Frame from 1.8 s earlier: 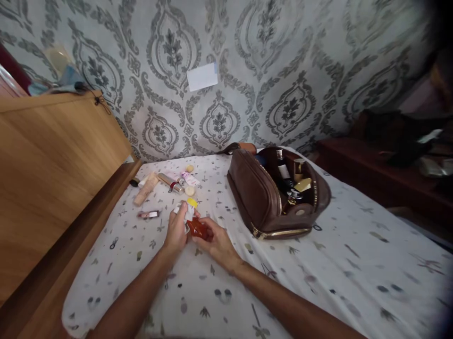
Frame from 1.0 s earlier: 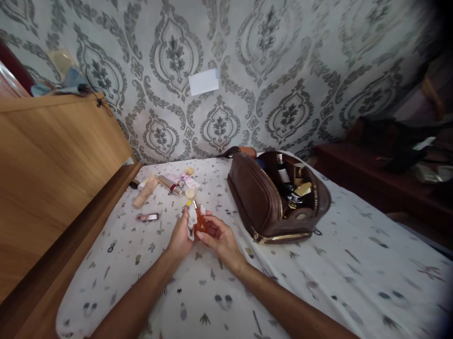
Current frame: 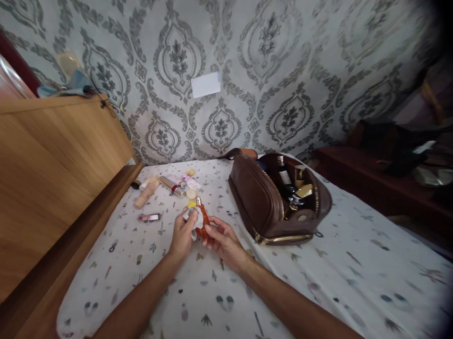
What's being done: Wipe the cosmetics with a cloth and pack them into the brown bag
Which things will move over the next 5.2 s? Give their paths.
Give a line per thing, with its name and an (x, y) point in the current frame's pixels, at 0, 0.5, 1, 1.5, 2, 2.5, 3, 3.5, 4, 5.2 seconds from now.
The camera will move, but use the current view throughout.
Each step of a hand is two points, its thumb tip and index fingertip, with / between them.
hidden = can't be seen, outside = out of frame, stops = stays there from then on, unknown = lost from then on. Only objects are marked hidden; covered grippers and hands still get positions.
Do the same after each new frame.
white wiping cloth: (192, 223) (198, 223) (202, 225) (196, 225) (201, 223) (195, 219) (205, 229) (197, 228) (194, 223) (204, 225)
amber perfume bottle: (205, 222) (206, 216) (208, 233) (209, 223) (214, 220) (209, 224) (218, 223) (212, 222) (208, 217) (211, 238)
left hand: (197, 209)/(201, 212) (201, 210)/(205, 213) (206, 215)/(207, 222) (206, 215)/(207, 219) (213, 225)/(211, 215) (202, 215)/(203, 210) (210, 228)/(211, 215) (206, 215)/(204, 223) (197, 207)/(200, 209) (212, 219)/(214, 220)
right hand: (205, 226)/(202, 221) (201, 227)/(208, 223) (211, 216)/(208, 218) (216, 214)/(213, 212) (219, 212)/(222, 217) (214, 215)/(213, 218) (219, 211)/(218, 223) (219, 214)/(214, 210) (219, 211)/(218, 211) (210, 223)/(210, 220)

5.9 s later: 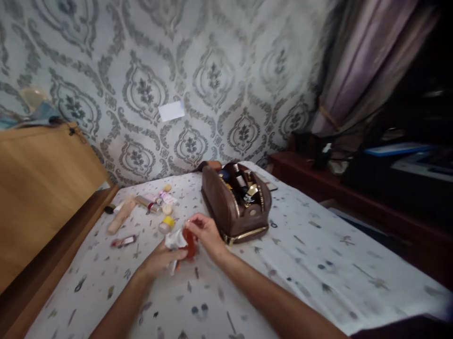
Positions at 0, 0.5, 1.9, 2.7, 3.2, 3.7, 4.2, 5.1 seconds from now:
white wiping cloth: (176, 245) (205, 227) (253, 234) (254, 240) (255, 231) (253, 239) (251, 239) (224, 244)
amber perfume bottle: (189, 241) (234, 223) (252, 193) (245, 212) stops
left hand: (190, 249)/(191, 246) (219, 213)/(218, 214) (235, 237)/(251, 212) (235, 245)/(252, 212) (240, 234)/(253, 204) (238, 242)/(249, 212) (240, 240)/(248, 212) (225, 239)/(223, 239)
right hand: (185, 220)/(190, 224) (258, 206)/(249, 206) (260, 181)/(256, 184) (252, 208)/(249, 206) (251, 209)/(251, 209) (250, 211)/(252, 212) (252, 209)/(250, 210) (233, 251)/(243, 261)

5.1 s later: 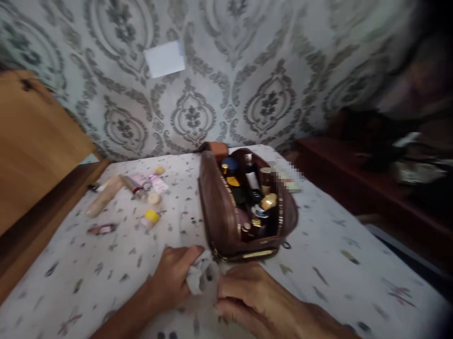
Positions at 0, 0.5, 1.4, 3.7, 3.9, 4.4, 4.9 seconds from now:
white wiping cloth: (202, 273) (147, 228) (128, 220) hidden (129, 233) stops
small jar with yellow lid: (149, 219) (149, 219) (145, 224) (141, 218) stops
left hand: (205, 268)/(204, 263) (142, 230)/(149, 223) (131, 215)/(141, 211) unknown
right hand: (211, 299)/(223, 316) (156, 260)/(157, 258) (137, 230)/(147, 220) (132, 225)/(138, 214) (133, 227)/(145, 211) (131, 226)/(140, 210) (130, 228)/(141, 214)

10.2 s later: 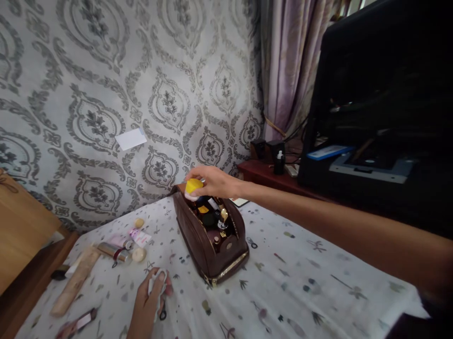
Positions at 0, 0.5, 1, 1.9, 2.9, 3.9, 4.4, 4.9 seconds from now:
white wiping cloth: (159, 290) (158, 285) (159, 286) (160, 286) (135, 280) hidden hidden (73, 276)
small jar with yellow lid: (193, 189) (194, 196) (197, 198) (199, 200) stops
small jar with black lid: (59, 274) (59, 274) (59, 274) (59, 274) (59, 274) (59, 274) (61, 272) (96, 273)
left hand: (167, 270)/(170, 279) (168, 271)/(170, 280) (168, 271)/(169, 282) (166, 274)/(170, 282) (141, 275)/(145, 269) (54, 265)/(47, 267) (63, 265)/(58, 266) (87, 263)/(86, 258)
right hand: (192, 194)/(186, 185) (198, 202)/(188, 197) (201, 201)/(197, 196) (202, 205)/(198, 199) (141, 265)/(152, 280) (139, 274)/(155, 285) (138, 274)/(155, 286) (137, 275)/(141, 279)

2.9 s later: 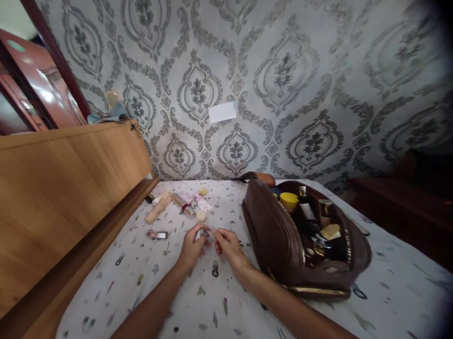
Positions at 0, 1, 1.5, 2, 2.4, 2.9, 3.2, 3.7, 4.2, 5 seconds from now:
white wiping cloth: (202, 234) hidden hidden (163, 206) (197, 233) (200, 236) (201, 238) (193, 241) (200, 237) (200, 238)
small jar with black lid: (149, 199) (149, 199) (151, 199) (173, 212) (207, 232) (205, 235) (206, 236) (203, 237) (209, 236) (209, 245)
left hand: (208, 235)/(209, 231) (151, 193)/(147, 192) (153, 195)/(150, 194) (172, 203)/(171, 199) (210, 236)/(208, 224) (201, 233)/(208, 223) (203, 234)/(208, 224) (191, 225)/(203, 224) (202, 234)/(206, 222) (205, 235)/(207, 229)
right hand: (212, 227)/(217, 244) (209, 233)/(218, 249) (209, 233)/(218, 250) (209, 233)/(207, 237) (212, 233)/(208, 228) (209, 238)/(207, 228) (207, 242)/(206, 231) (206, 242)/(208, 231) (208, 241)/(207, 227) (200, 254)/(204, 236)

